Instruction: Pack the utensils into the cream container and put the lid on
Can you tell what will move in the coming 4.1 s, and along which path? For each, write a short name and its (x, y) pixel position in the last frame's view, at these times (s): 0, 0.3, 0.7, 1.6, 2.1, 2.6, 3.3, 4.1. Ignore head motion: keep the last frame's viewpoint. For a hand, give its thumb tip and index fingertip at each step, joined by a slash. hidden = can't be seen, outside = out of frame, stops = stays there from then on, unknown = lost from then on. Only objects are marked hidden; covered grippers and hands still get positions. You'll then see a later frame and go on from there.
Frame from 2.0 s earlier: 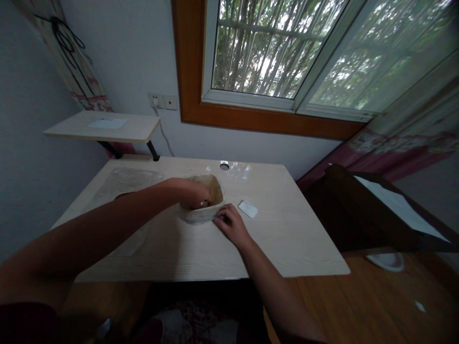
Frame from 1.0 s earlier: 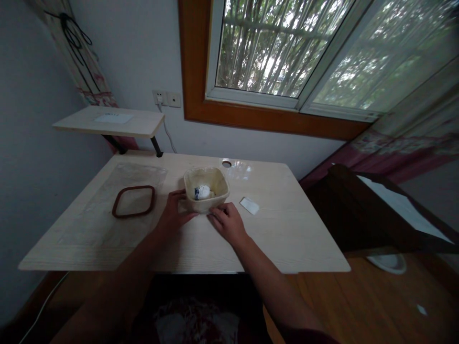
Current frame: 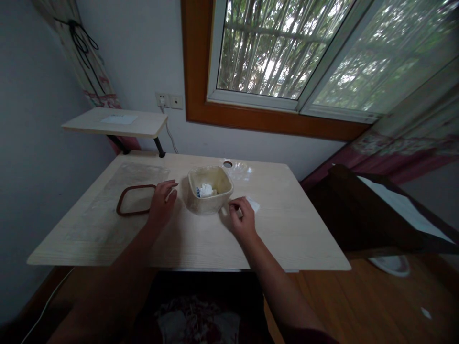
cream square container: (211, 189) (211, 189) (205, 191) (199, 187) (196, 182) (195, 181) (195, 181) (197, 187)
left hand: (176, 191)/(179, 186) (181, 180)/(185, 172) (181, 180)/(191, 181) (198, 207)/(185, 183) (183, 201)/(173, 184) (193, 210)/(194, 207) (191, 212)/(194, 210) (173, 179)/(186, 176)
right hand: (232, 206)/(228, 204) (242, 178)/(233, 171) (219, 189)/(213, 187) (209, 211)/(211, 198) (210, 211)/(207, 205) (205, 208)/(204, 206) (207, 209)/(208, 211) (223, 174)/(212, 170)

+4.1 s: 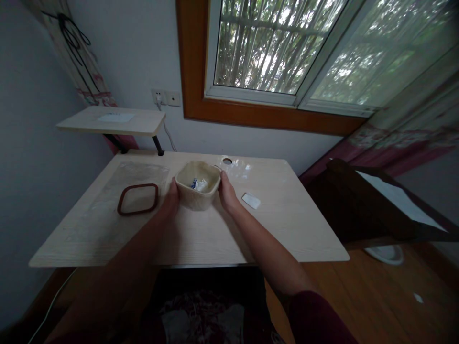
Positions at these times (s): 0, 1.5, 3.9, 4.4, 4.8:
cream square container: (198, 184) hidden (216, 192) stops

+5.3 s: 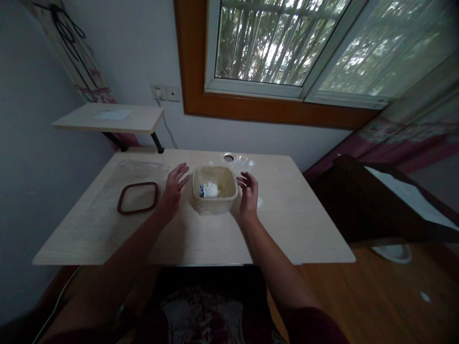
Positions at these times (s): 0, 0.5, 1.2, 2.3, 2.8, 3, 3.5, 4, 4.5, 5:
brown-rimmed clear lid: (138, 198) (138, 198) (138, 198) (138, 198) (138, 198) (138, 198) (136, 185) (179, 171) (209, 174) (210, 174)
left hand: (176, 192)/(180, 166) (210, 212)/(201, 183) (204, 210)/(190, 174) (194, 211)/(192, 189) (144, 213)/(146, 211) (143, 213)/(146, 211) (140, 203)/(142, 199) (183, 192)/(184, 189) (216, 191)/(214, 190) (221, 192)/(221, 192)
right hand: (248, 187)/(246, 173) (215, 204)/(232, 181) (214, 204)/(233, 179) (212, 214)/(217, 191) (228, 203)/(230, 191) (230, 201)/(231, 191) stops

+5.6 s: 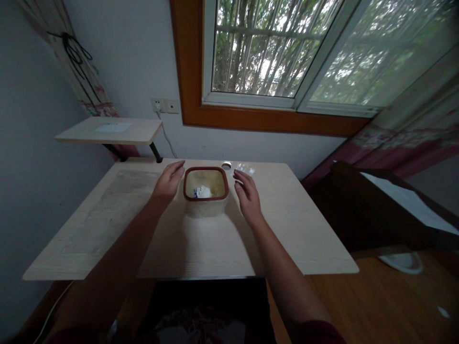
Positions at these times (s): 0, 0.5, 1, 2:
left hand: (184, 169)/(187, 162) (190, 176)/(192, 167) (190, 178)/(193, 169) (189, 207)/(192, 204)
right hand: (237, 185)/(233, 173) (216, 182)/(214, 167) (215, 188)/(214, 170) (253, 205)/(254, 200)

